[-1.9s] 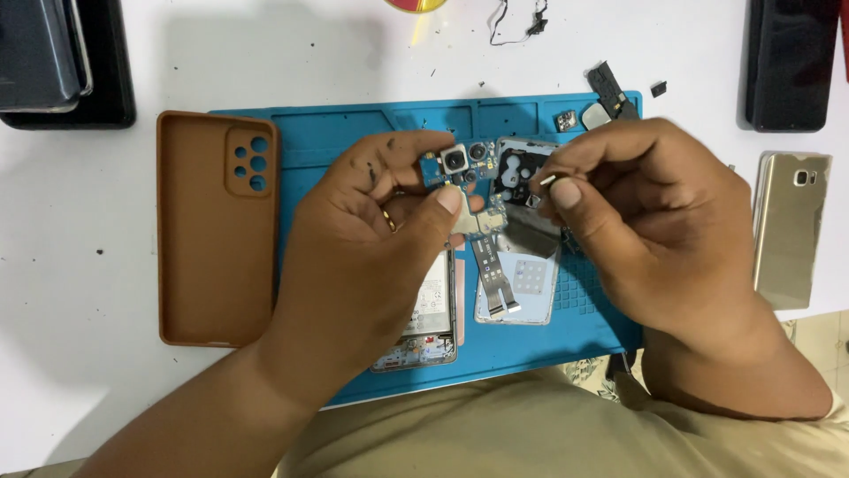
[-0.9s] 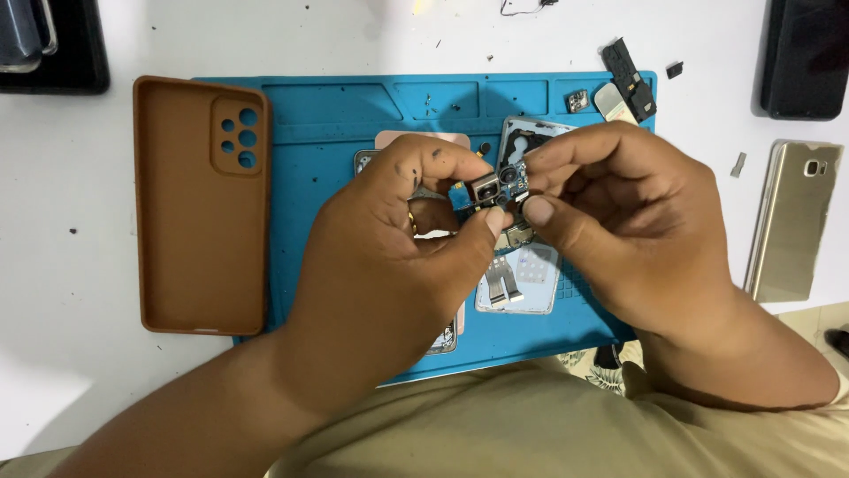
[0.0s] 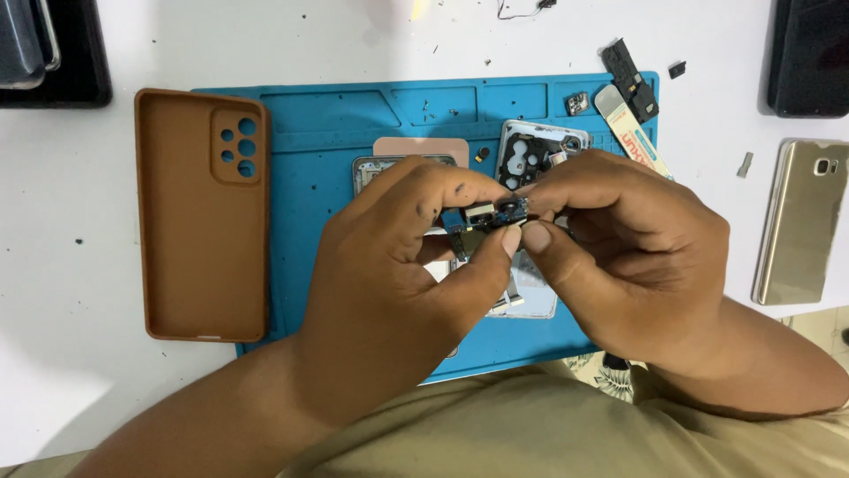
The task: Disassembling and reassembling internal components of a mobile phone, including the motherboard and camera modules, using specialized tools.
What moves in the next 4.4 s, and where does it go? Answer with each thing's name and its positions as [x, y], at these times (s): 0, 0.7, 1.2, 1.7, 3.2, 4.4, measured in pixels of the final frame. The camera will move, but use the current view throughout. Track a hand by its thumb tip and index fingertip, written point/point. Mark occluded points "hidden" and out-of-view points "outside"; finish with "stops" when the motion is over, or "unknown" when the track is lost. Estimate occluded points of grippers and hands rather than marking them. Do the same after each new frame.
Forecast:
blue phone motherboard with cameras: [486, 219] [482, 226] [483, 236] [488, 243] [462, 174] [488, 190]
small silver-edged camera module: [523, 223] [520, 222] hidden hidden [477, 199] hidden
left hand: [507, 238]/[503, 206] [503, 241]/[500, 211] [499, 251]/[497, 218] [503, 253]/[499, 224] [443, 173]/[437, 89] [469, 209]/[479, 136]
right hand: [533, 222]/[528, 209] [532, 227]/[539, 192] [525, 232]/[519, 210] [526, 236]/[531, 235] [572, 174]/[551, 153] [577, 157]/[586, 148]

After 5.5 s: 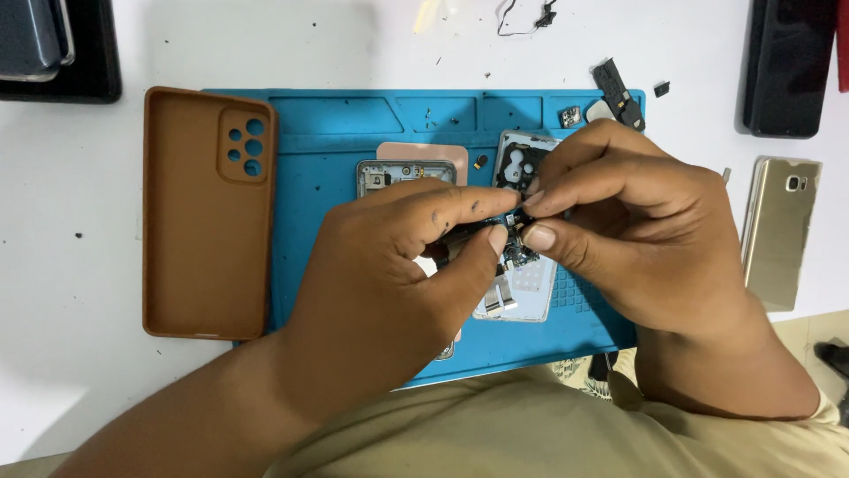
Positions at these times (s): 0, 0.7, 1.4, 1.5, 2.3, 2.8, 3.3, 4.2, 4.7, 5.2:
blue phone motherboard with cameras: [504, 236] [507, 238] [506, 238] [504, 241] [498, 239] [506, 236] [509, 237] [496, 238] [493, 197] [504, 208]
small black camera module: [523, 212] [521, 213] [515, 217] [512, 220] [505, 219] [517, 212] [520, 214] [497, 209] [485, 169] [472, 183]
left hand: [500, 231]/[517, 199] [499, 229]/[520, 198] [494, 230]/[515, 207] [490, 234]/[512, 212] [478, 230]/[504, 208] [486, 234]/[513, 207] [492, 224]/[507, 220] [473, 210]/[485, 219] [467, 185]/[470, 172] [484, 211]/[478, 160]
right hand: [528, 235]/[537, 209] [525, 240]/[541, 211] [518, 244]/[531, 210] [515, 246]/[525, 214] [510, 229]/[514, 220] [524, 223]/[539, 200] [529, 223]/[550, 202] [536, 207]/[535, 184] [520, 219]/[512, 226] [528, 210]/[532, 213]

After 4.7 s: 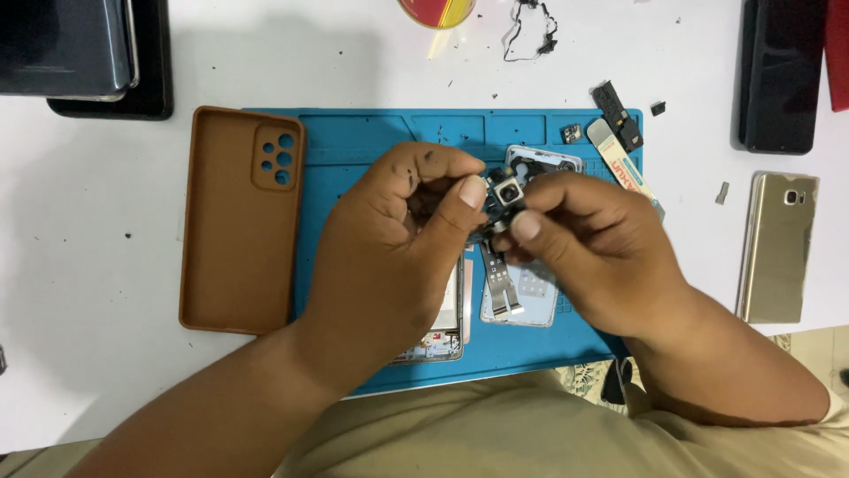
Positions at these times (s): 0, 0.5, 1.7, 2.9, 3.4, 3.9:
blue phone motherboard with cameras: [499, 202] [509, 212] [487, 182] [545, 153] [531, 150] [608, 98]
phone chassis with white battery: [442, 305] [442, 305] [442, 305] [433, 263] [448, 246] [485, 205]
small black camera module: [492, 177] [480, 190] [451, 156] [499, 142] [487, 139] [572, 77]
left hand: [476, 188]/[479, 178] [491, 213]/[486, 169] [470, 184]/[433, 105] [488, 290]/[370, 215] [469, 286]/[398, 240] [504, 236]/[468, 172]
right hand: [524, 223]/[517, 229] [531, 214]/[535, 218] [548, 212]/[523, 197] [595, 169]/[592, 174] [586, 171]/[579, 166] [636, 143]/[646, 127]

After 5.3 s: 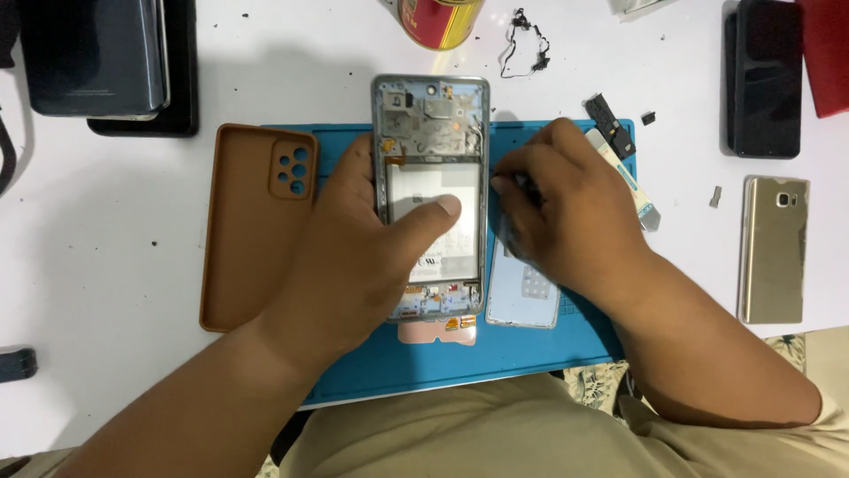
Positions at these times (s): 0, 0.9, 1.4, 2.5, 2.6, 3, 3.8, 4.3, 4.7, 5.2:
phone chassis with white battery: [431, 199] [480, 228] [480, 230] [469, 225] [470, 227] [472, 226] [461, 224] stops
tiny round black phone component: hidden [537, 179] [534, 194] [553, 226] [548, 222] [510, 209] [506, 198] [497, 199] [510, 201] [511, 197]
left hand: [449, 202]/[436, 155] [486, 258]/[485, 224] [483, 262]/[483, 238] [477, 250]/[476, 208] [478, 251]/[478, 208] [481, 253]/[483, 212] [471, 242]/[471, 207] [471, 243]/[473, 205] [483, 249]/[485, 215] [480, 248]/[478, 210]
right hand: [509, 182]/[506, 171] [560, 172]/[551, 170] [548, 196]/[540, 184] [567, 226]/[563, 216] [558, 222]/[554, 214] [525, 212]/[526, 205] [522, 233]/[526, 191] [508, 230]/[507, 201] [518, 211]/[522, 199] [527, 227]/[523, 199]

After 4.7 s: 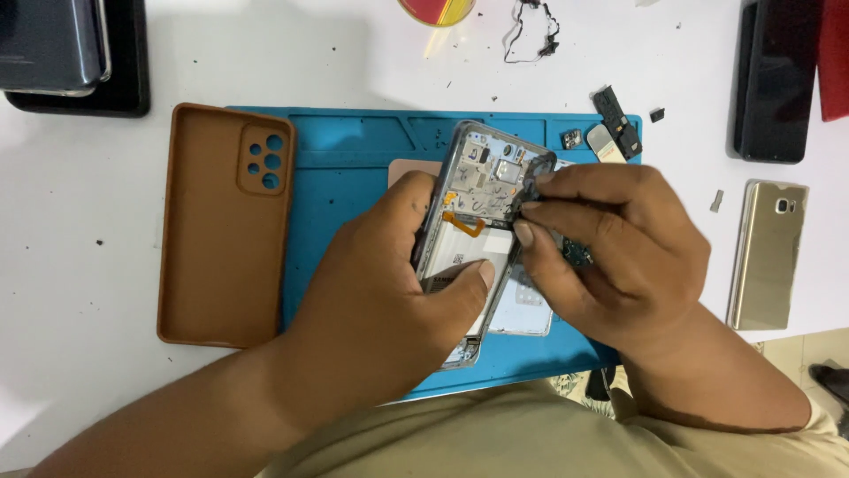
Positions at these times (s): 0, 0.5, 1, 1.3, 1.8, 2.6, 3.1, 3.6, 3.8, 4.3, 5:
blue phone motherboard with cameras: hidden hidden hidden hidden hidden hidden hidden hidden hidden [449, 264] [451, 285]
phone chassis with white battery: [475, 242] [474, 241] [473, 239] [481, 244] [455, 267] [455, 273] [454, 272] [458, 270] [455, 266] [344, 188] [337, 160]
tiny round black phone component: [519, 210] [520, 205] [520, 202] [531, 205] [502, 236] [501, 249] [511, 248] [506, 255] [498, 251] hidden hidden
left hand: [488, 265]/[489, 223] [484, 265]/[482, 218] [482, 261]/[467, 224] [489, 261]/[481, 209] [484, 244]/[480, 222] [477, 255]/[481, 244] [486, 263]/[479, 240] [484, 272]/[477, 256] [478, 268]/[463, 248] [381, 150]/[358, 113] [328, 150]/[305, 89]
right hand: [528, 222]/[532, 208] [538, 241]/[534, 208] [536, 237]/[530, 206] [554, 222]/[550, 204] [523, 252]/[517, 229] [527, 280]/[514, 251] [538, 271]/[546, 251] [532, 276]/[519, 267] [525, 275]/[507, 261] [576, 188]/[581, 164] [468, 284]/[493, 276]

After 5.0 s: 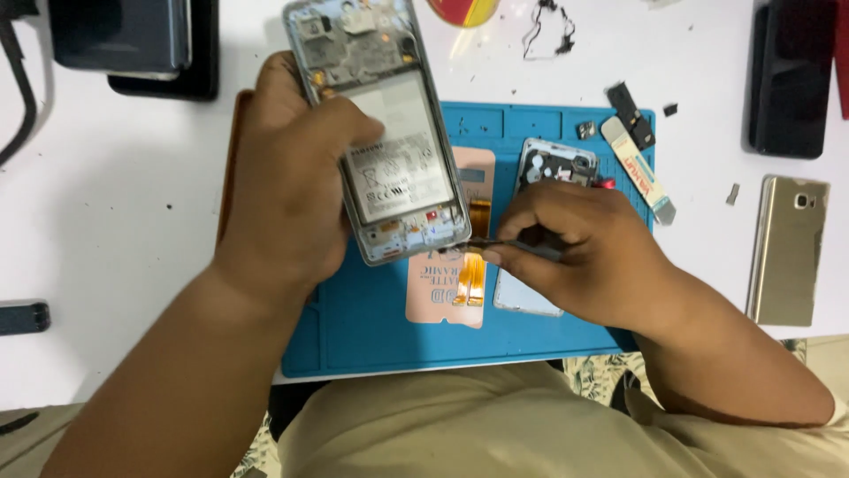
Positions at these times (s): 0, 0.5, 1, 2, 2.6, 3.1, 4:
blue phone motherboard with cameras: [472, 244] [602, 98] [552, 133] [514, 165] [510, 177] [514, 197] [520, 205]
phone chassis with white battery: [378, 130] [478, 214] [477, 219] [483, 228] [483, 232] [490, 251] [508, 269]
small black camera module: hidden [563, 81] [515, 125] hidden hidden hidden hidden
left hand: [372, 119]/[355, 70] [469, 214]/[481, 157] [473, 223]/[491, 161] [474, 230]/[497, 174] [493, 230]/[512, 186] [503, 209]/[501, 229] [509, 226]/[514, 230]
right hand: [488, 252]/[510, 244] [624, 144]/[644, 125] [591, 165]/[601, 147] [559, 177]/[567, 163] [551, 178]/[564, 163] [548, 196]/[551, 170] [550, 196]/[536, 170]

